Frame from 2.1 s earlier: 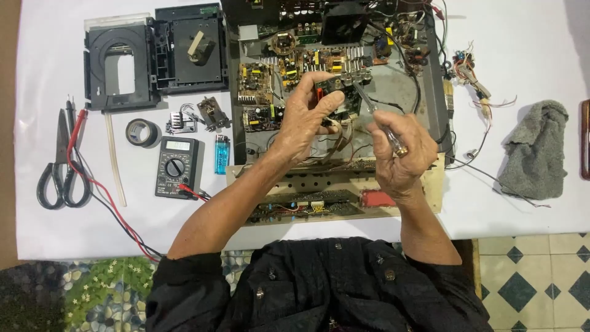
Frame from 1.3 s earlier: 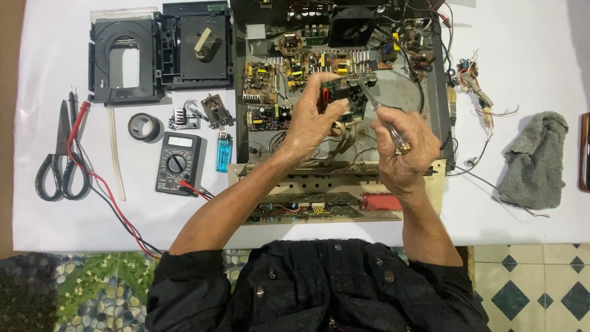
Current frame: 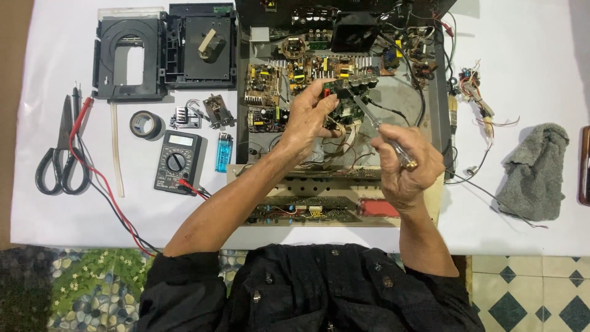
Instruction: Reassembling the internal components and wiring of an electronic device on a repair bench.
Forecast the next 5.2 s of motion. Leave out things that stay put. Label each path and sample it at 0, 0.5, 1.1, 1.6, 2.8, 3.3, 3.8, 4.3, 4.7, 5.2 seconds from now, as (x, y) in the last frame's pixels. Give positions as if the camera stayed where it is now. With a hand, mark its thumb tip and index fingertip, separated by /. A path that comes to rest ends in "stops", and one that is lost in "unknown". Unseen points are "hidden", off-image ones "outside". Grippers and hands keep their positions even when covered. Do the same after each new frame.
clear-handled screwdriver: (381, 128) (383, 126) (389, 127) (409, 110) (372, 124) (387, 117) (380, 132) (368, 145) (368, 143) (362, 144)
green circuit board with black jacks and ribbon cables: (350, 100) (349, 100) (351, 102) (354, 92) (351, 100) (352, 99) (347, 108) (340, 117) (336, 120) (335, 121)
left hand: (334, 98)/(340, 85) (333, 98)/(336, 83) (335, 98)/(340, 86) (336, 88)/(338, 78) (338, 93)/(337, 77) (322, 74)/(329, 72) (321, 86)/(326, 96) (310, 90)/(316, 105) (309, 98)/(316, 111) (306, 100)/(314, 112)
right hand: (383, 144)/(381, 130) (383, 137)/(381, 128) (388, 134)/(387, 125) (414, 112)/(407, 102) (360, 125)/(359, 115) (378, 126)/(376, 114) (369, 137)/(369, 126) (361, 155)/(362, 145) (362, 153)/(363, 140) (355, 156)/(356, 143)

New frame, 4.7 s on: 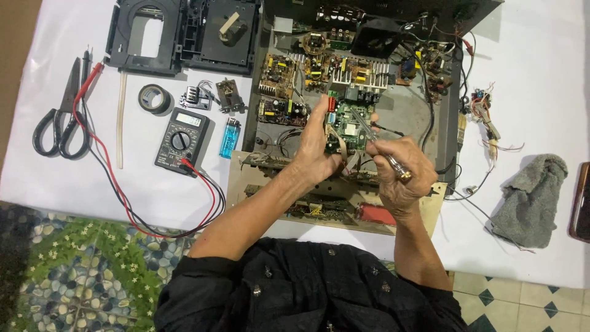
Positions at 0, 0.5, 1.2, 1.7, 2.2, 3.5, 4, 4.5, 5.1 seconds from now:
clear-handled screwdriver: (380, 146) (374, 147) (403, 149) (401, 157) (395, 152) (385, 163) (414, 130) (465, 52) hidden
green circuit board with black jacks and ribbon cables: (350, 120) (349, 121) (362, 112) (364, 111) (366, 113) (362, 114) (377, 92) (386, 80) (400, 101)
left hand: (329, 93)/(330, 108) (325, 95)/(327, 110) (335, 88)/(353, 103) (341, 84)/(367, 97) (344, 82)/(375, 102) (340, 87)/(355, 95) (357, 64)/(382, 79) (371, 50)/(368, 53) (391, 68)/(398, 68)
right hand: (373, 155)/(375, 143) (365, 157)/(367, 144) (415, 161)/(408, 147) (412, 172)/(404, 158) (415, 162)/(399, 148) (392, 176)/(386, 165) (431, 133)/(421, 124) (455, 50)/(442, 44) (415, 88)/(417, 71)

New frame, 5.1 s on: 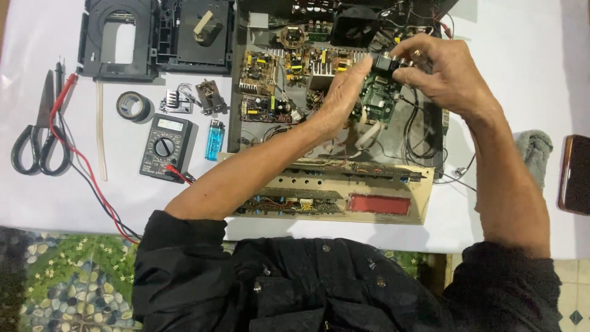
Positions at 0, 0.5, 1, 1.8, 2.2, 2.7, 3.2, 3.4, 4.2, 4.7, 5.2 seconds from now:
clear-handled screwdriver: hidden hidden hidden hidden hidden hidden (405, 83) (408, 85) (373, 105) (339, 125) (398, 133)
small yellow power board with green underside: (296, 64) (296, 64) (296, 64) (296, 64) (296, 64) (297, 68) (305, 66) (307, 67) (315, 89) (317, 102) (317, 101)
left hand: (366, 56)/(375, 55) (337, 134)/(340, 126) (329, 152)/(324, 152) (321, 161)/(323, 160) (270, 94)/(267, 76) (283, 71)/(290, 59) (290, 74)/(298, 62) (294, 69)/(298, 62) (308, 80)/(309, 68) (306, 97)/(313, 83) (293, 92)/(312, 84)
right hand: (393, 74)/(393, 57) (392, 75)/(395, 66) (397, 74)/(389, 61) (392, 76)/(393, 65) (393, 77)/(394, 69) (338, 78)/(346, 64) (336, 86)/(341, 71) (337, 83)/(341, 71) (308, 112)/(325, 66) (316, 106)/(320, 76) (384, 121)/(370, 111)

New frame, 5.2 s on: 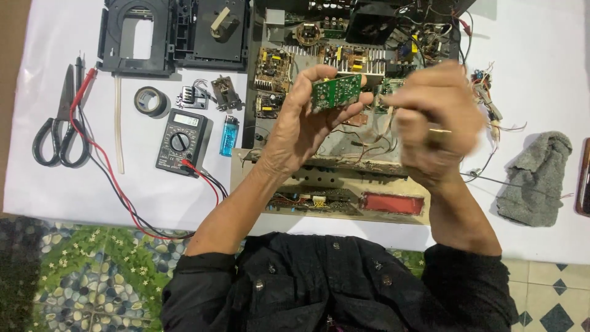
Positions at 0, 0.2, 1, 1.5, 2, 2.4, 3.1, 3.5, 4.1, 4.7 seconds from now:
clear-handled screwdriver: (419, 124) (454, 132) (389, 127) (378, 139) (374, 140) (392, 127) (409, 120) (427, 147) (406, 153) (393, 149)
small yellow power board with green underside: (336, 92) (336, 95) (345, 99) (346, 101) (349, 106) (346, 106) (334, 103) (342, 109) stops
left hand: (313, 82)/(331, 76) (302, 77)/(338, 78) (320, 89)/(347, 71) (321, 92)/(345, 73) (326, 98)/(350, 79) (330, 111)/(345, 85) (338, 113)/(328, 82) (332, 112)/(333, 94) (331, 114)/(326, 98) (332, 114)/(328, 100)
right hand: (406, 112)/(390, 103) (506, 169)/(467, 118) (383, 137)/(390, 127) (369, 151)/(379, 138) (373, 153)/(376, 143) (397, 129)/(396, 121) (435, 122)/(421, 116) (446, 154)/(437, 146) (425, 169)/(410, 159) (401, 161)/(395, 157)

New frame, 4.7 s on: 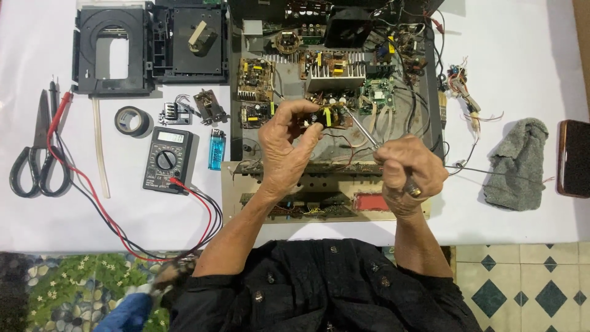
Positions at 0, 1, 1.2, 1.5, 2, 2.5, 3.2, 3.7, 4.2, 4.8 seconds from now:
clear-handled screwdriver: (381, 150) (387, 147) (387, 146) (387, 152) (377, 151) (369, 162) (368, 160) (383, 163) (385, 168) (384, 170)
right hand: (390, 162)/(383, 158) (404, 150)/(389, 149) (401, 145)/(388, 147) (402, 154)/(389, 155) (386, 157)/(378, 155) (357, 171)/(365, 165) (366, 165)/(365, 162) (383, 164)/(381, 163) (386, 174)/(383, 170) (387, 179)/(383, 175)

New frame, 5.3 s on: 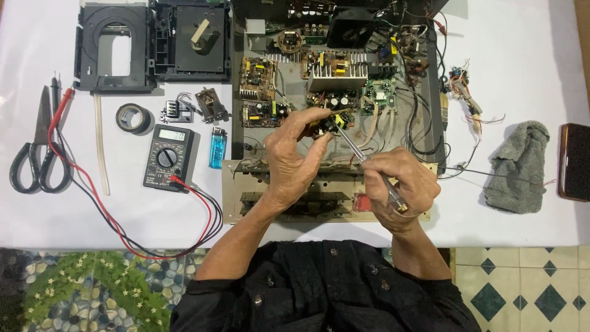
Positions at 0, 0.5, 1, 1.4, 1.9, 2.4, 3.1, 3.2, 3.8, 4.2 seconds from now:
clear-handled screwdriver: (369, 166) (364, 167) (367, 166) (358, 166) (354, 166) (359, 171) (379, 163) (375, 168) (382, 171) (366, 167)
left hand: (330, 131)/(326, 109) (330, 131)/(322, 104) (334, 134)/(319, 103) (337, 134)/(319, 102) (342, 139)/(320, 109) (333, 137)/(310, 112) (316, 128)/(316, 108) (314, 127)/(316, 107) (330, 142)/(323, 114) (329, 142)/(318, 110)
right hand: (364, 169)/(364, 164) (363, 173)/(361, 166) (362, 173)/(362, 169) (347, 173)/(351, 167) (343, 175)/(347, 167) (348, 185)/(353, 177) (384, 171)/(378, 168) (380, 172)/(375, 170) (374, 178)/(380, 173) (356, 178)/(366, 171)

